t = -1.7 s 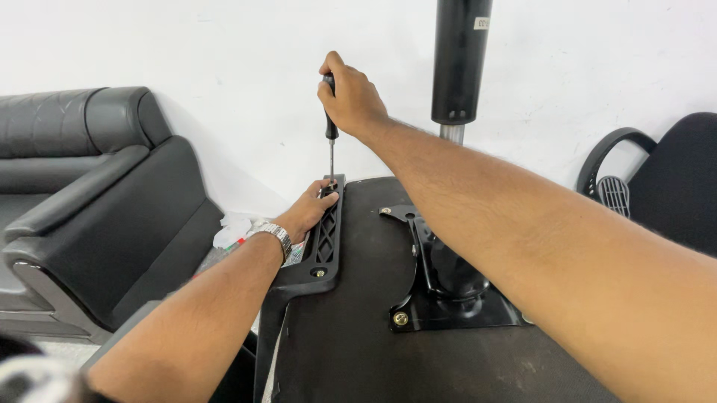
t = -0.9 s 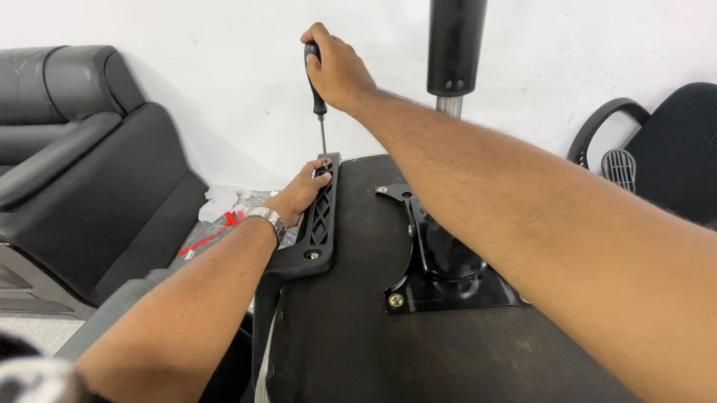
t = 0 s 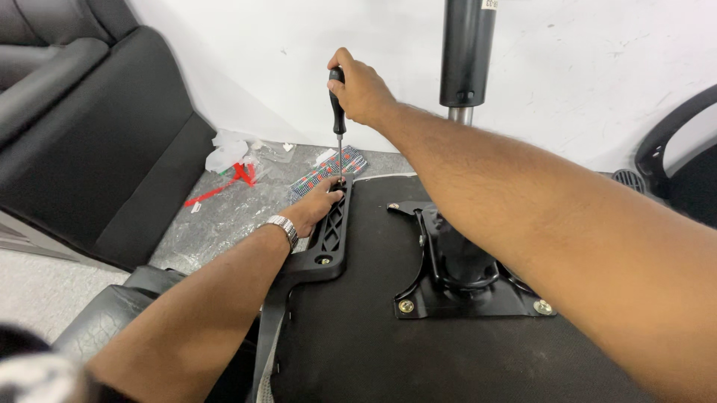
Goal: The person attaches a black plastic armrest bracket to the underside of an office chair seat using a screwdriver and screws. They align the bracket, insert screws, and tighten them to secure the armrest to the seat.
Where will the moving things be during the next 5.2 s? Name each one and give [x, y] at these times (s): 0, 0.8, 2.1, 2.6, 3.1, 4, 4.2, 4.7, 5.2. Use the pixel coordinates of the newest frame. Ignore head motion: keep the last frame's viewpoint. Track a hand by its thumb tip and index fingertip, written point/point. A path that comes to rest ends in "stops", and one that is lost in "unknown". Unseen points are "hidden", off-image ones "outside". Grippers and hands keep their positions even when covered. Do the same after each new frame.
black-handled screwdriver: [338, 123] [334, 127] [336, 111] [342, 106] [347, 106] [340, 106] [342, 105] [333, 105] [339, 103]
black plastic armrest bracket: [319, 260] [321, 261] [320, 248] [323, 243] stops
metal screw: [341, 184] [335, 186] [333, 172] [337, 167] stops
left hand: [339, 195]/[340, 182] [336, 198]/[335, 183] [335, 184]/[335, 166] [336, 180]/[336, 163] stops
right hand: [332, 84]/[337, 71] [332, 82]/[334, 73] [338, 64]/[341, 45] [336, 61]/[347, 42] [345, 56]/[348, 42] [342, 50]/[343, 42] [343, 52]/[350, 48] [329, 59]/[331, 41] [334, 51]/[345, 45]

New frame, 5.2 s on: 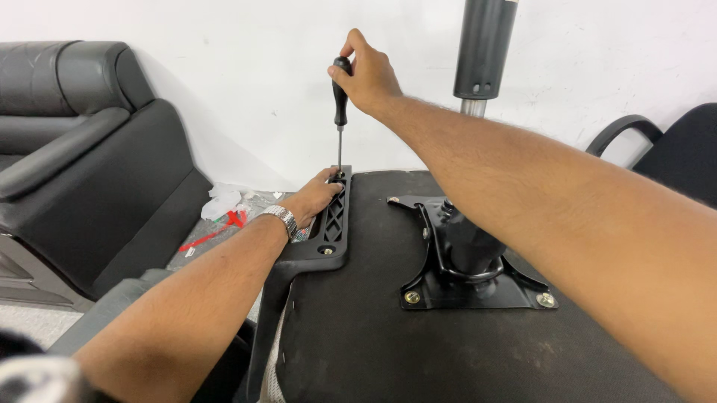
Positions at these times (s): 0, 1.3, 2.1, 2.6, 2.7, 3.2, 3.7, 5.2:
black-handled screwdriver: [341, 114] [338, 113] [343, 107] [347, 103] [346, 110] [346, 125] [344, 125] [559, 179]
office chair seat with gas lift: [450, 285] [450, 285] [450, 285] [450, 285] [450, 285] [450, 285] [450, 285] [455, 303]
black plastic armrest bracket: [323, 250] [320, 249] [322, 248] [324, 246] [323, 250] [331, 261] [327, 266] [327, 248]
metal screw: [339, 174] [338, 171] [337, 168] [338, 164] [338, 169] [337, 174] [337, 178] [330, 186]
left hand: [339, 187]/[338, 172] [338, 185]/[337, 170] [345, 178]/[346, 194] [347, 186]/[335, 203] [349, 198]/[327, 213] [362, 189]/[336, 193] [354, 189]/[350, 199] [339, 178]/[341, 189]
right hand: [335, 68]/[345, 62] [332, 65]/[340, 55] [341, 62]/[347, 46] [350, 61]/[356, 42] [350, 65]/[356, 48] [345, 85]/[352, 70] [346, 83]/[357, 96] [500, 179]/[530, 198]

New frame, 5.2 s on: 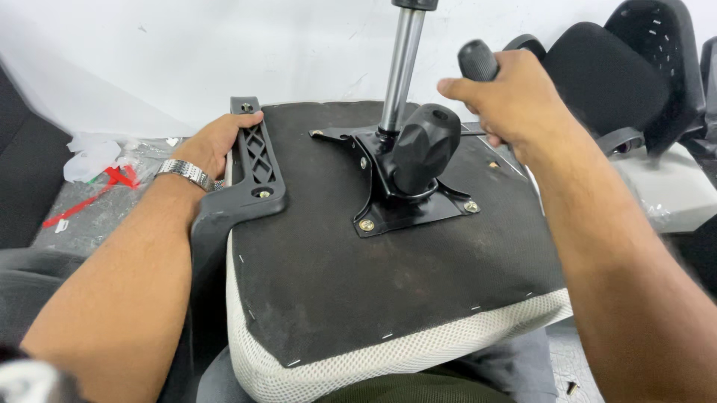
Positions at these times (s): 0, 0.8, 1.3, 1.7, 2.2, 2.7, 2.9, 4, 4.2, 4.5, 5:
black-handled screwdriver: [484, 84] [433, 66] [427, 77] [441, 95] [472, 113] [471, 114] [467, 117] [470, 156] [479, 152] [516, 101] [598, 256]
office chair seat with gas lift: [398, 218] [387, 207] [405, 219] [434, 231] [406, 224] [405, 234] [398, 232] [359, 231] [429, 242] [401, 243] [414, 225]
black plastic armrest bracket: [255, 195] [255, 193] [247, 195] [273, 188] [324, 131] [326, 130] [321, 125] hidden hidden [476, 129] [532, 125]
left hand: [258, 115]/[262, 128] [258, 132]/[256, 145] [266, 341]/[255, 333] [245, 289]/[255, 278] [231, 152]/[236, 163] [266, 235]/[285, 234] [243, 223]/[263, 227] [231, 154]/[213, 155] [246, 108]/[262, 107] [476, 172]/[473, 181] [490, 221]/[478, 193]
right hand: [435, 89]/[459, 107] [393, 46]/[391, 51] [388, 55]/[375, 46] [401, 70]/[398, 54] [425, 85]/[428, 76] [425, 83]/[422, 76] [426, 84]/[432, 76] [430, 123]/[432, 105] [440, 124]/[425, 84] [496, 126]/[492, 105] [552, 190]/[554, 219]

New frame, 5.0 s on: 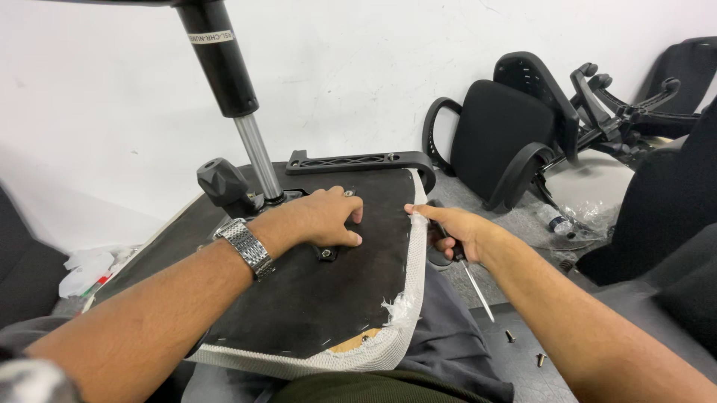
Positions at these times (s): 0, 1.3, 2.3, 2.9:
black-handled screwdriver: [459, 255] [443, 310] [421, 122] [413, 128]
office chair seat with gas lift: [280, 257] [264, 261] [247, 251] [246, 253]
black plastic armrest bracket: [375, 161] [395, 186] [397, 199] [399, 200]
left hand: [357, 243]/[351, 222] [403, 202]/[387, 179] [399, 202]/[391, 187] [400, 202]/[398, 192]
right hand: [408, 208]/[421, 231] [396, 257]/[405, 277] [418, 89]/[433, 72] [409, 95]/[424, 65]

